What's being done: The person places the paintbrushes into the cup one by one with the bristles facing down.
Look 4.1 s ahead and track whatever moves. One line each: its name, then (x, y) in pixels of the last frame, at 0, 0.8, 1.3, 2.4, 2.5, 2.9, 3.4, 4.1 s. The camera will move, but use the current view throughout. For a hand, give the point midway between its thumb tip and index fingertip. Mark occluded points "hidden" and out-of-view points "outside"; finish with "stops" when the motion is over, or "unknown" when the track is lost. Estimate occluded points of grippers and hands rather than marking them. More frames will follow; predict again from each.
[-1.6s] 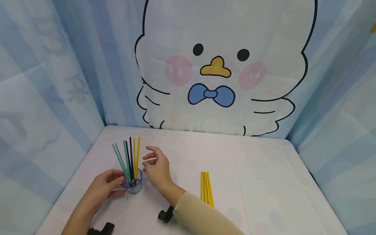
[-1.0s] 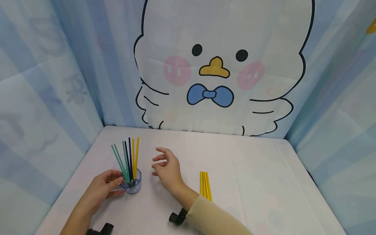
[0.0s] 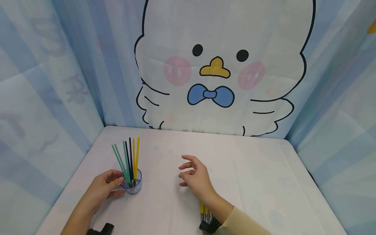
yellow paintbrush: (211, 201) (211, 201) (211, 201) (214, 206) (214, 205) (212, 203) (199, 195) (172, 176)
right hand: (181, 164) (208, 171) (212, 181) (213, 185) (213, 184) (210, 184) (198, 175) (178, 159)

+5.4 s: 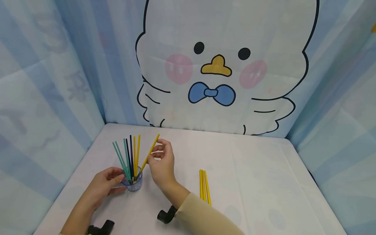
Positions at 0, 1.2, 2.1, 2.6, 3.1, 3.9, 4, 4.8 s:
right hand: (154, 147) (149, 151) (169, 155) (183, 160) (194, 166) (210, 175) (210, 177) (209, 184)

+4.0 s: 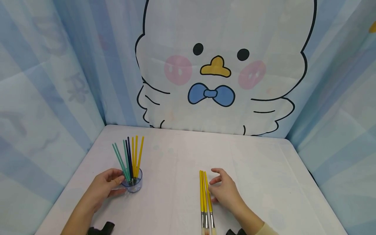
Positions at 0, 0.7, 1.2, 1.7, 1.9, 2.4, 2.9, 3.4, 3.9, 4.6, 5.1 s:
yellow paintbrush: (210, 204) (210, 204) (211, 205) (211, 202) (209, 200) (199, 189) (186, 180) (174, 169) (160, 162) (147, 162) (143, 164)
right hand: (210, 178) (209, 185) (210, 185) (209, 186) (206, 184) (198, 174) (190, 164) (180, 155) (169, 150) (155, 151) (148, 155)

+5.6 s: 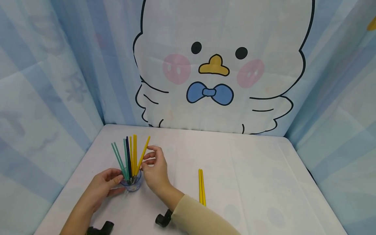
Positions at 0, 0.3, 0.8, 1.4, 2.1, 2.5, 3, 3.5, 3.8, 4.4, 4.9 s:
yellow paintbrush: (204, 202) (204, 202) (204, 202) (204, 202) (204, 202) (204, 202) (204, 202) (206, 203) (206, 204) (205, 202) (192, 194)
right hand: (146, 154) (150, 156) (160, 158) (176, 163) (195, 169) (201, 172) (205, 177) (205, 182) (205, 184) (202, 184) (192, 175)

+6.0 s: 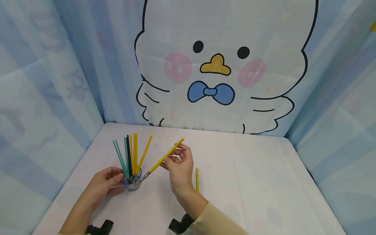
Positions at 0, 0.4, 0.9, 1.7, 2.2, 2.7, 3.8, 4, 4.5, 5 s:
yellow paintbrush: (159, 163) (149, 162) (144, 164) stops
yellow paintbrush: (197, 189) (197, 189) (197, 189) (197, 189) (197, 189) (197, 189) (197, 189) (197, 189) (199, 202) (201, 202)
right hand: (171, 150) (160, 149) (151, 155) (154, 158) (162, 160) (176, 162) (200, 174) (199, 178) stops

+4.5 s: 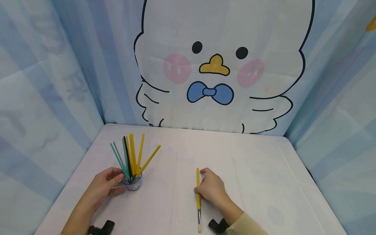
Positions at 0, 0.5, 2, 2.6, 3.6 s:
yellow paintbrush: (199, 200) (201, 199) (160, 164) (148, 166) hidden
right hand: (199, 180) (200, 178) (169, 152) (156, 157) unknown

